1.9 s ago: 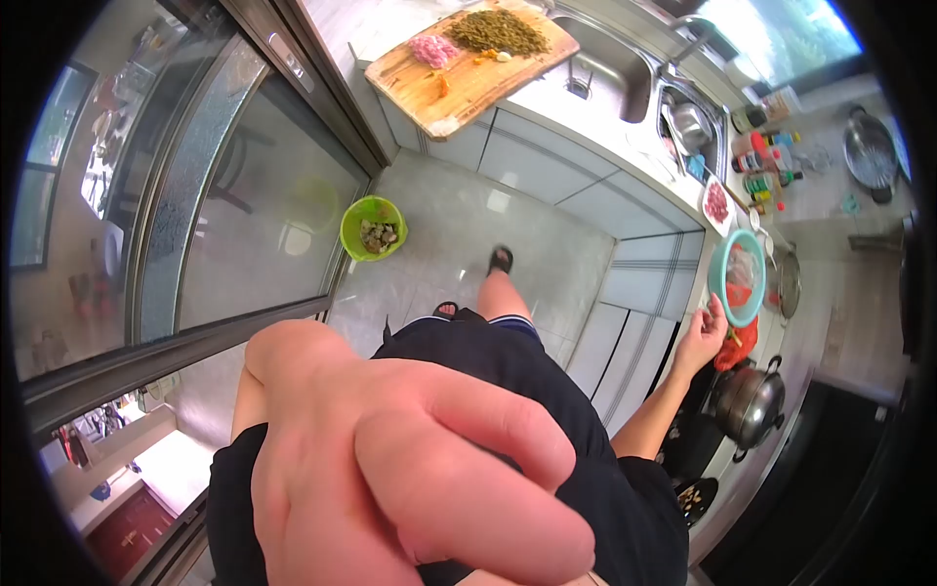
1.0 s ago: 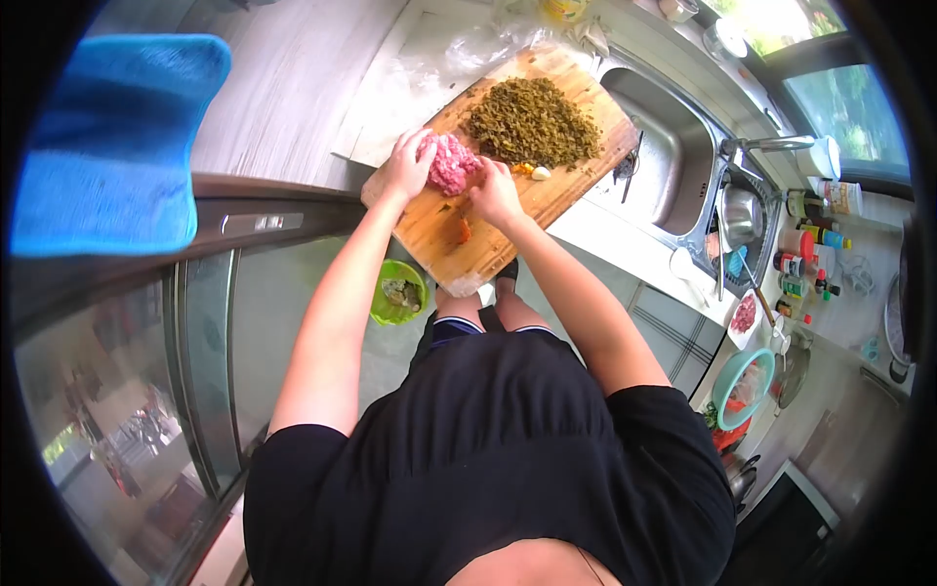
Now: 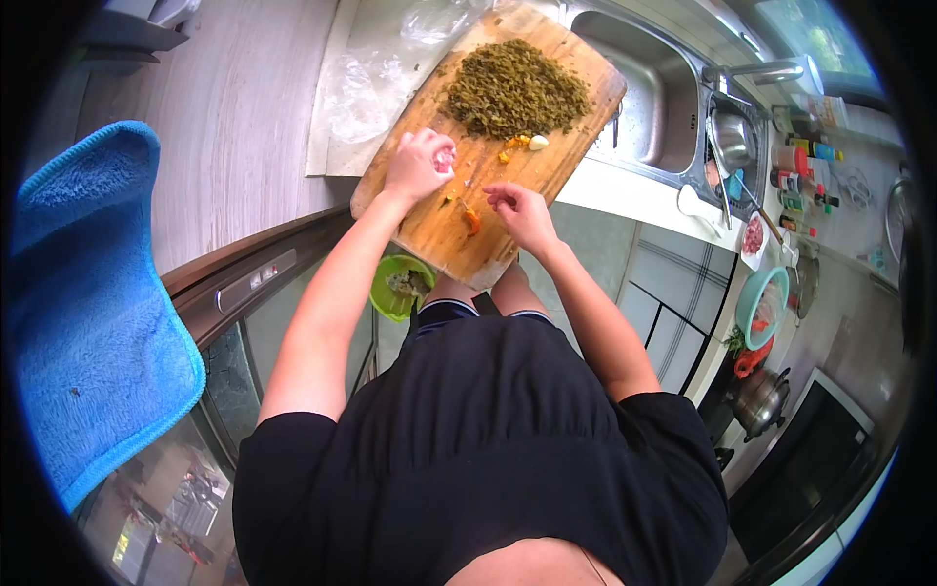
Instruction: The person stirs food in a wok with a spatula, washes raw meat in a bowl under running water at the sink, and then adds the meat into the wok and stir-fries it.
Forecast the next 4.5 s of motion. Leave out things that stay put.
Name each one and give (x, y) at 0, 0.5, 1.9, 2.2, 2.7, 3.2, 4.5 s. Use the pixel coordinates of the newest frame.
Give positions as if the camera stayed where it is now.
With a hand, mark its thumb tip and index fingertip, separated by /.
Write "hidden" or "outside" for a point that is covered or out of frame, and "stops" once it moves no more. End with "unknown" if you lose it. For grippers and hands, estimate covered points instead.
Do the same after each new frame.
pile of chopped pink raw pork: (442, 158) (386, 165) (643, 254) (743, 460) (732, 546) (741, 536) (732, 535)
long metal spatula: hidden hidden (686, 491) (686, 491) (686, 491) (686, 491) (687, 511)
left hand: (448, 170)/(450, 148) (376, 142)/(390, 130) (641, 209)/(655, 198) (755, 396)/(758, 395) (744, 485)/(739, 486) stops
right hand: (501, 204)/(489, 190) (467, 166)/(465, 148) (681, 368)/(681, 356) (648, 473)/(650, 468) (686, 526)/(685, 524) (709, 496)/(712, 497) (670, 536)/(676, 531)

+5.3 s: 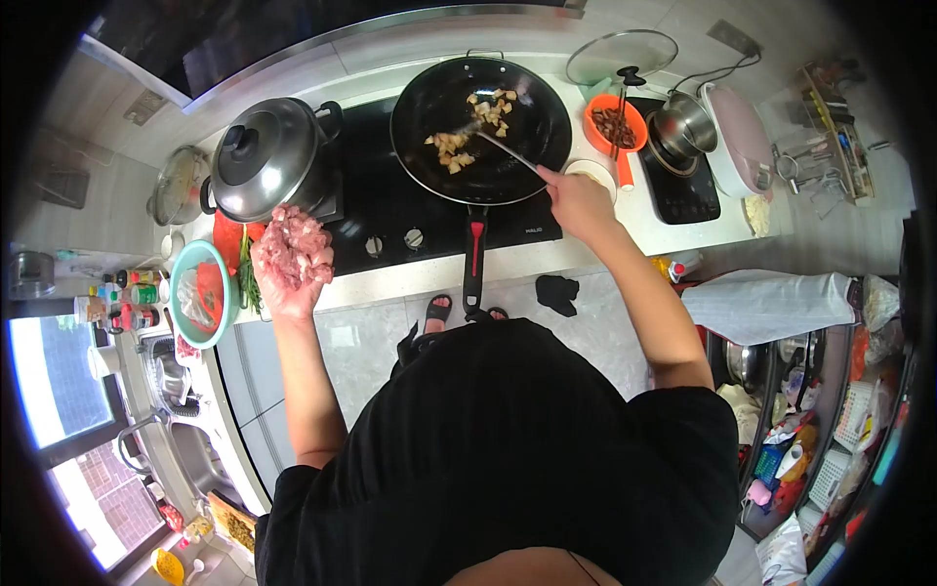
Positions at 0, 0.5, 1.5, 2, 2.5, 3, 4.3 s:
pile of chopped pink raw pork: (296, 248) (304, 242) (283, 290) (281, 300) stops
long metal spatula: (512, 154) (534, 156) (540, 156) (544, 166) (510, 162) (542, 176) (504, 132)
left hand: (269, 229)/(282, 214) (277, 219)/(290, 207) (254, 278)/(264, 260) (251, 287)/(262, 269) (244, 291)/(253, 274) stops
right hand: (556, 190)/(541, 171) (575, 196)/(563, 179) (587, 197)/(572, 177) (601, 206)/(587, 190) (557, 201)/(547, 184) (605, 216)/(591, 197) (551, 174)/(544, 156)

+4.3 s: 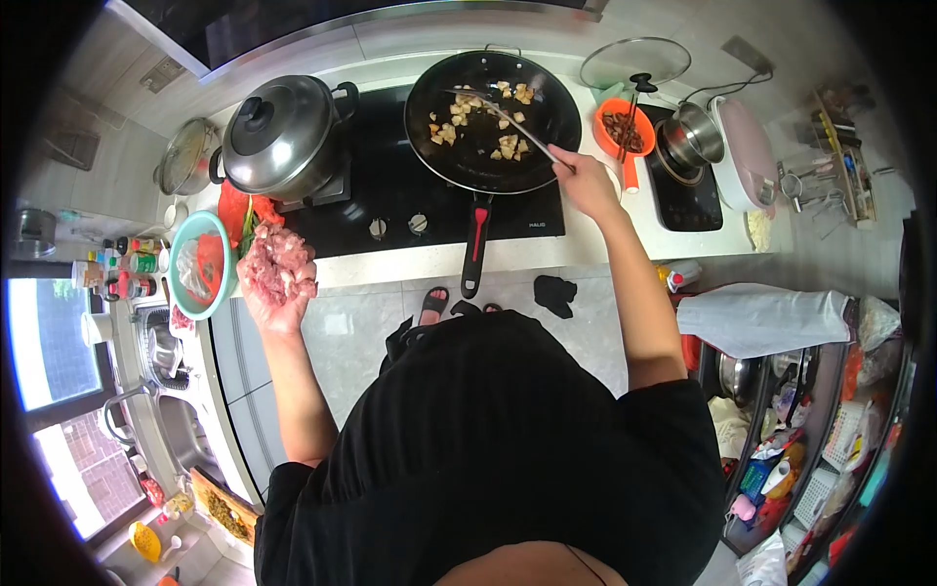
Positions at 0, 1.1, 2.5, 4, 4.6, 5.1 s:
pile of chopped pink raw pork: (280, 265) (290, 259) (297, 241) (307, 237) (264, 349) (274, 527)
long metal spatula: (515, 125) (545, 126) (563, 126) (557, 152) (541, 162) (534, 221)
left hand: (253, 249)/(262, 236) (260, 240)/(275, 225) (271, 223)/(284, 209) (277, 221)/(292, 206) (233, 342)/(241, 319) (260, 538)/(254, 523)
right hand: (559, 167)/(553, 149) (581, 166)/(574, 152) (597, 167)/(592, 155) (601, 185)/(590, 171) (568, 191)/(563, 167) (521, 174)/(518, 137)

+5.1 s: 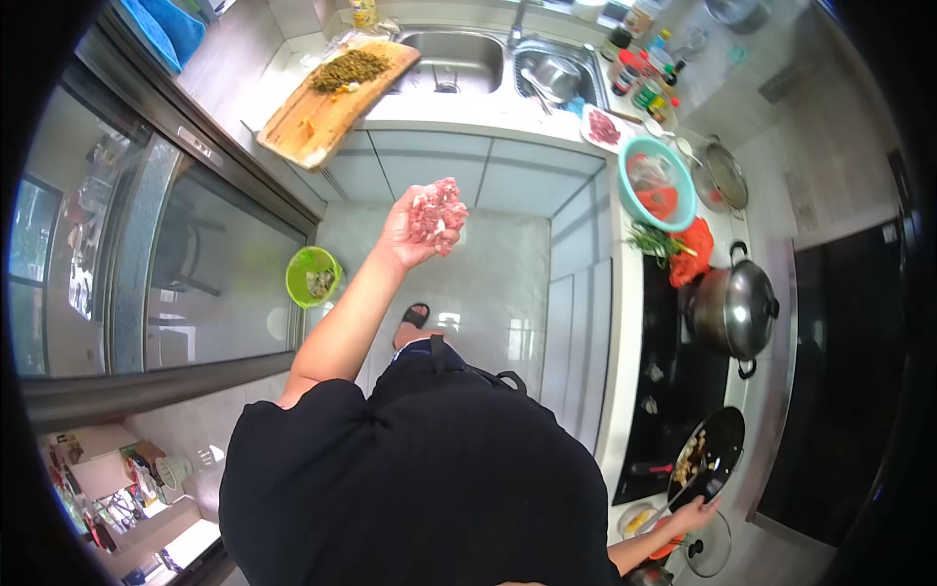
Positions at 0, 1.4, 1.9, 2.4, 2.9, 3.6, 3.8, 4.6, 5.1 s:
pile of chopped pink raw pork: (436, 214) (298, 107) stops
white plastic rice paddle: hidden (503, 93) (503, 93) (503, 93) (513, 90) (476, 35) (458, 31) (467, 70) (455, 79)
thin chrome faucet lever: hidden (530, 33) (530, 33) (530, 33) (527, 43) (525, 57) stops
left hand: (426, 186)/(451, 186) (307, 85)/(307, 81) (455, 48)/(454, 54) (506, 55)/(511, 56) (534, 43)/(540, 36) (492, 23)/(493, 25) (468, 23)/(467, 28) (472, 63)/(474, 62) (466, 72)/(468, 74)
right hand: (702, 500)/(720, 497) (557, 196)/(577, 184) (511, 246)/(527, 240) (536, 121)/(536, 113) (528, 105)/(528, 106) (468, 37)/(466, 39) (459, 35)/(455, 41) (496, 59)/(497, 62) (496, 62)/(501, 68)

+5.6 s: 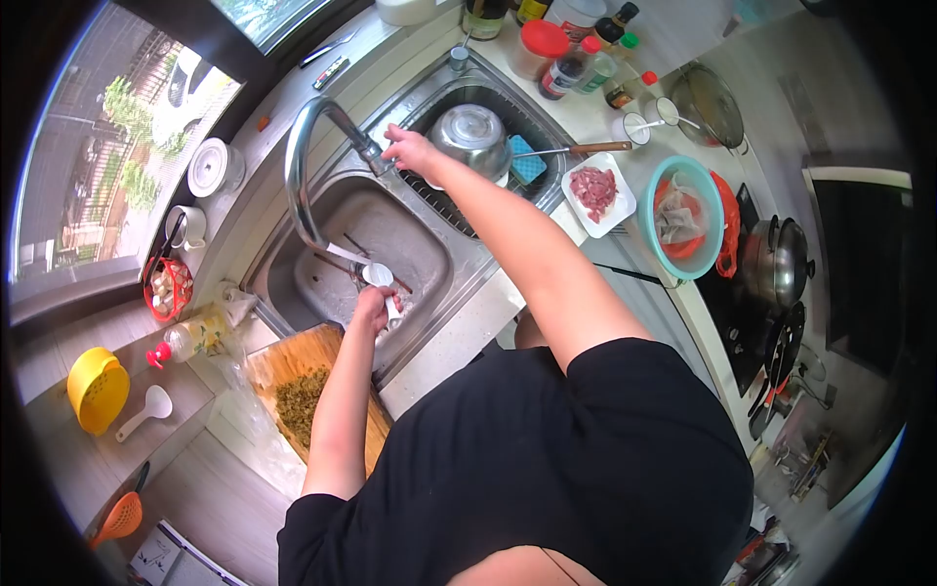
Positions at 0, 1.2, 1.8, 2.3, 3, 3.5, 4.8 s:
white plastic rice paddle: (382, 284) (498, 280) stops
stainless steel bowl: (470, 142) (470, 142) (470, 137) (476, 213) (434, 348) (430, 366) (357, 253)
white square plate: (599, 195) (596, 195) (603, 200) (603, 191) (462, 404) (573, 225) (529, 255)
portion of sliced red raw meat: (594, 190) (589, 191) (594, 197) (582, 180) (422, 335) (418, 348) (351, 247)
left hand: (392, 290)/(391, 286) (467, 217)/(464, 211) (445, 151)/(451, 152) (461, 259)/(469, 253) (464, 390)/(466, 380) (461, 406)/(463, 397) (355, 305)/(352, 285)
right hand: (381, 154)/(389, 126) (598, 221)/(598, 220) (608, 228)/(612, 219) (616, 214)/(621, 197) (491, 307)/(466, 291) (590, 218)/(593, 206) (412, 174)/(395, 155)

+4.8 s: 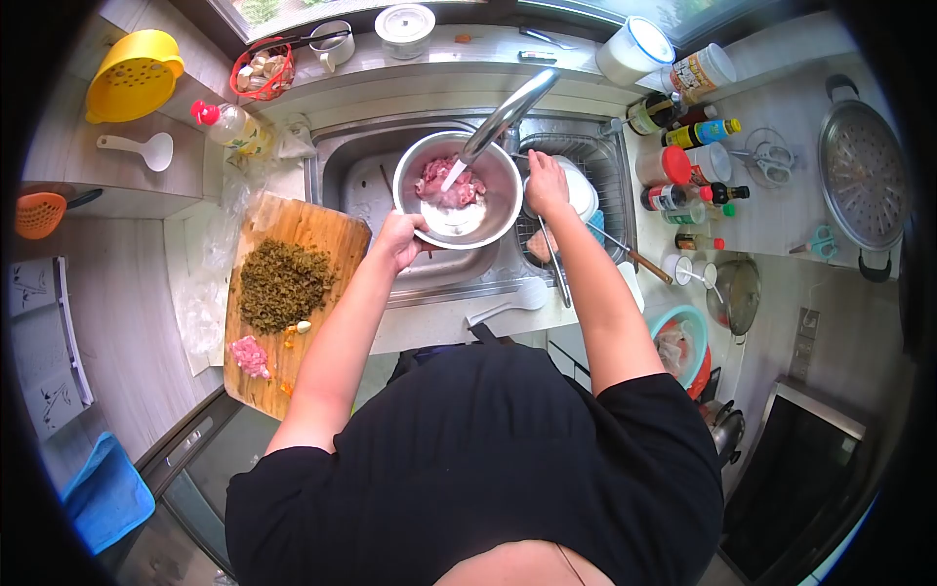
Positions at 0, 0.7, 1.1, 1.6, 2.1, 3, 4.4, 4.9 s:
stainless steel bowl: (457, 189) (451, 208) (445, 213) (441, 208) (438, 206) (428, 203) (445, 281) (447, 277)
portion of sliced red raw meat: (449, 182) (446, 225) (437, 229) (439, 208) (430, 210) (427, 210) (436, 286) (439, 283)
left hand: (427, 224)/(429, 208) (426, 243)/(430, 228) (416, 248)/(417, 227) (413, 245)/(414, 223) (410, 243)/(409, 225) (403, 245)/(404, 227) (424, 314)/(433, 297) (426, 311)/(436, 294)
right hand: (534, 174)/(532, 151) (437, 222)/(438, 203) (448, 229)/(419, 218) (433, 237)/(406, 230) (454, 243)/(435, 235) (483, 150)/(470, 161) (426, 291)/(406, 271) (429, 286)/(410, 267)

